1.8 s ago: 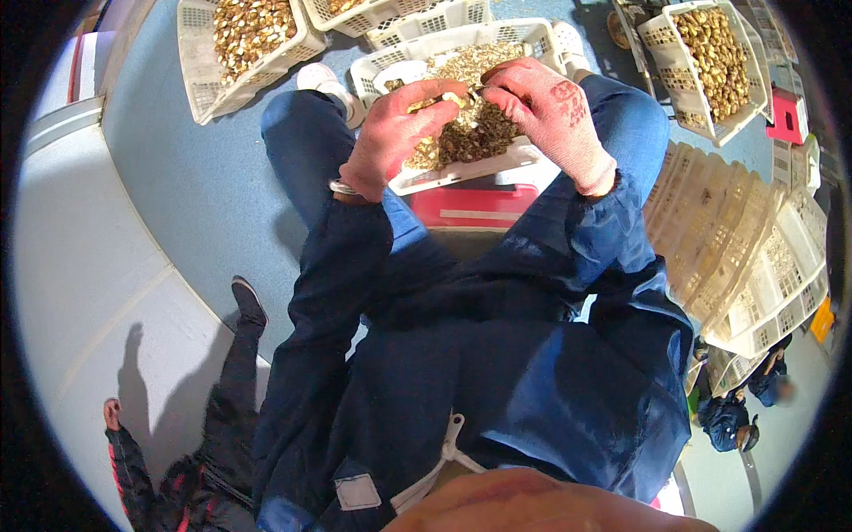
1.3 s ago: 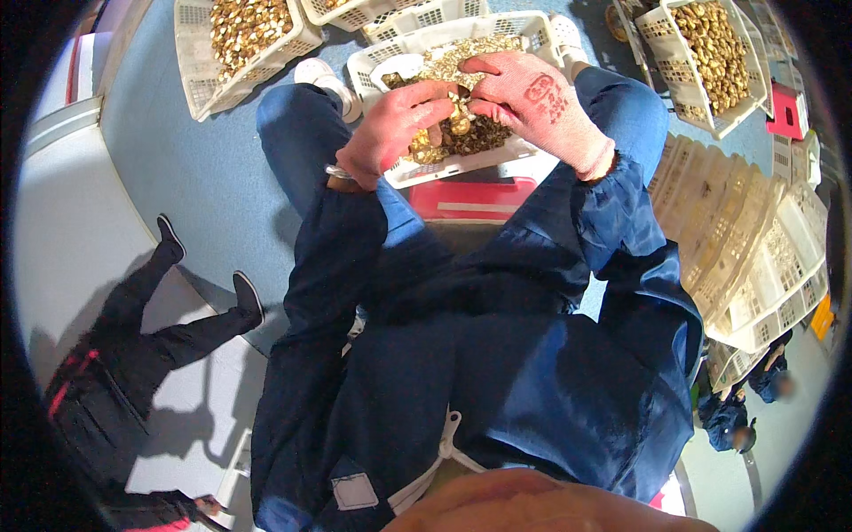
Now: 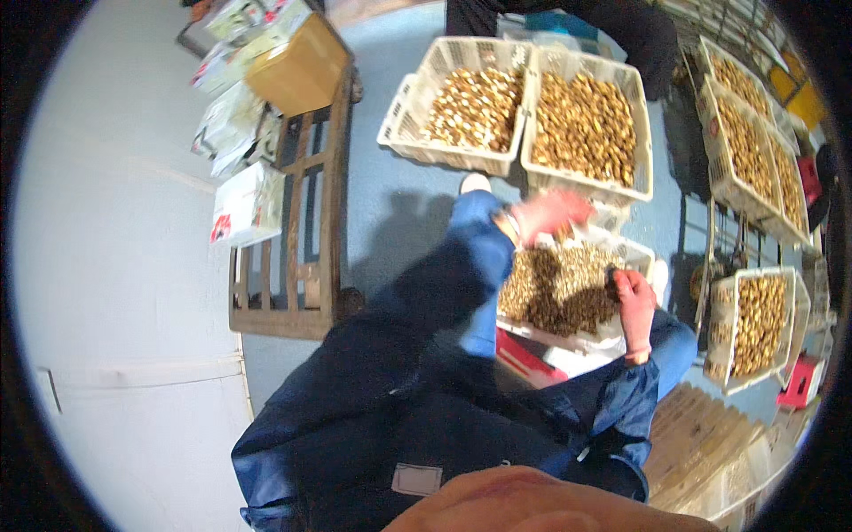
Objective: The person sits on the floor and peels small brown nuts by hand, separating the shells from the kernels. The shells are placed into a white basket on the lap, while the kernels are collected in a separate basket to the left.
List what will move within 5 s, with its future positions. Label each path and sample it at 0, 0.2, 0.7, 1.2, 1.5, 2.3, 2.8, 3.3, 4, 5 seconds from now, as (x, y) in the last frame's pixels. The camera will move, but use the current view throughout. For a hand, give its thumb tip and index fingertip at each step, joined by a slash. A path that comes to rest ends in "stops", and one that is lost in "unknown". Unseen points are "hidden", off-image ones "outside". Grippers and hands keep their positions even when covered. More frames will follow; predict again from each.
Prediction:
small metal peeling blade: (615, 270) (621, 268) (602, 275) (606, 270) (611, 270) (588, 274) (605, 270) (609, 273) (601, 276) (597, 276)
left hand: (588, 224)/(591, 220) (609, 270)/(609, 272) (600, 271)/(601, 266) (582, 267)/(596, 252) (577, 258)/(588, 250) (578, 259)/(584, 255) (584, 265)/(591, 259) (583, 270)/(595, 264) (579, 283)/(588, 269) (580, 288)/(587, 268)
right hand: (617, 276)/(618, 277) (623, 270)/(619, 276) (609, 275)/(606, 284) (614, 277)/(610, 283) (615, 277)/(614, 282) (599, 281)/(600, 281) (614, 274)/(615, 273) (616, 278)/(616, 274) (608, 282)/(609, 278) (604, 280)/(605, 281)

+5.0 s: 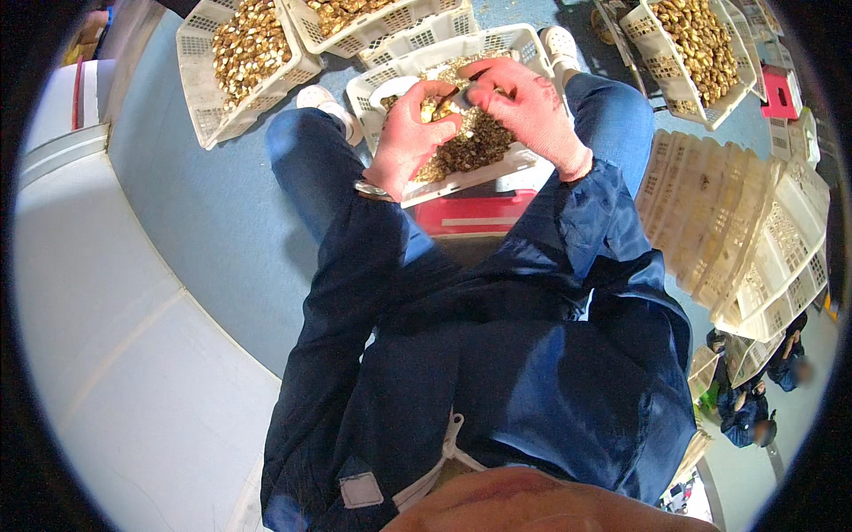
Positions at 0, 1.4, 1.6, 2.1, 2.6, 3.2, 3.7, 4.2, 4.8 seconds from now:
left hand: (459, 119)/(452, 92) (450, 116)/(452, 92) (452, 118)/(452, 91) (451, 104)/(451, 84) (447, 108)/(449, 89) (449, 111)/(444, 86) (452, 112)/(442, 85) (452, 113)/(439, 80) (446, 110)/(434, 81)

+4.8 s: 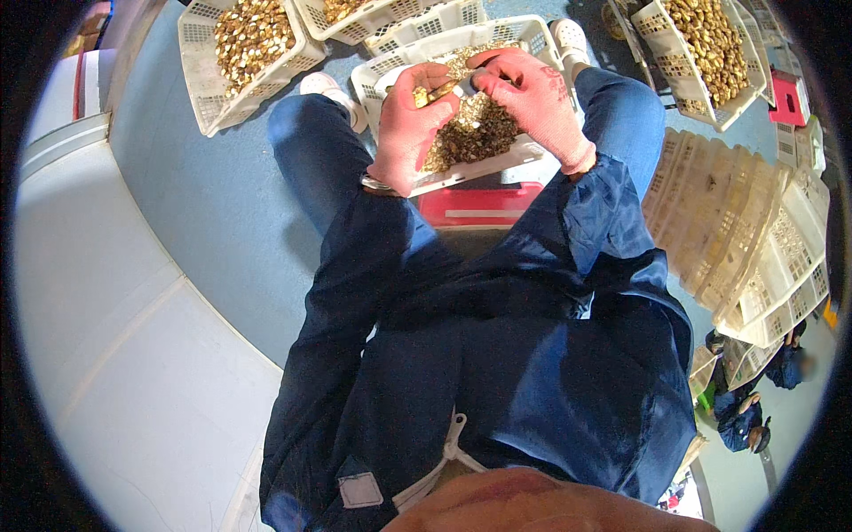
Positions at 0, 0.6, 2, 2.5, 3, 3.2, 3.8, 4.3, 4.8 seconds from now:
left hand: (452, 100)/(441, 71) (455, 101)/(438, 74) (457, 97)/(461, 74) (461, 107)/(462, 77) (465, 107)/(457, 76) (460, 108)/(453, 77) (456, 109)/(453, 79) stops
right hand: (481, 81)/(480, 73) (484, 77)/(484, 74) (495, 79)/(487, 76) (494, 82)/(489, 75) (486, 87)/(486, 84) (485, 85)/(485, 82) (480, 86)/(483, 80) (478, 90)/(480, 82) (473, 99)/(475, 90)

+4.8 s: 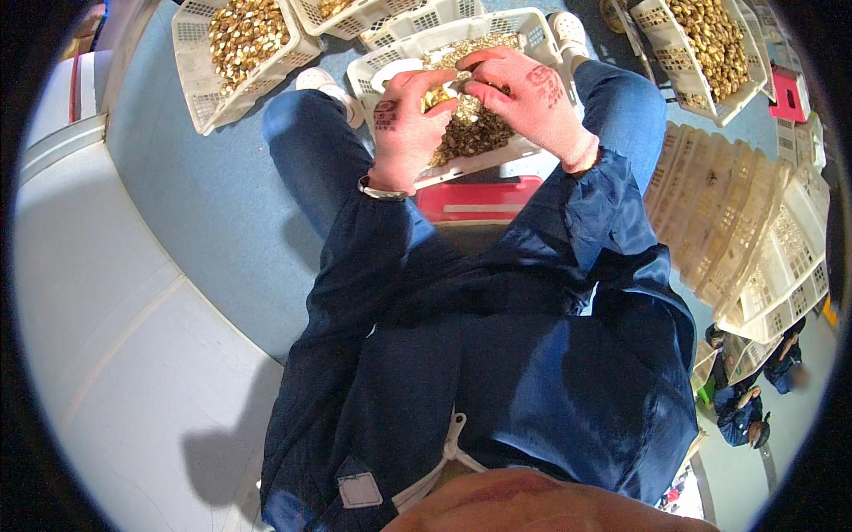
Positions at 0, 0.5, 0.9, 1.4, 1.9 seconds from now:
small metal peeling blade: (461, 81) (463, 78) (474, 69) (479, 65) (465, 82)
right hand: (472, 93)/(474, 83) (475, 87)/(475, 77) (480, 75)/(483, 76) (484, 73)/(485, 68) (476, 88)/(477, 82)

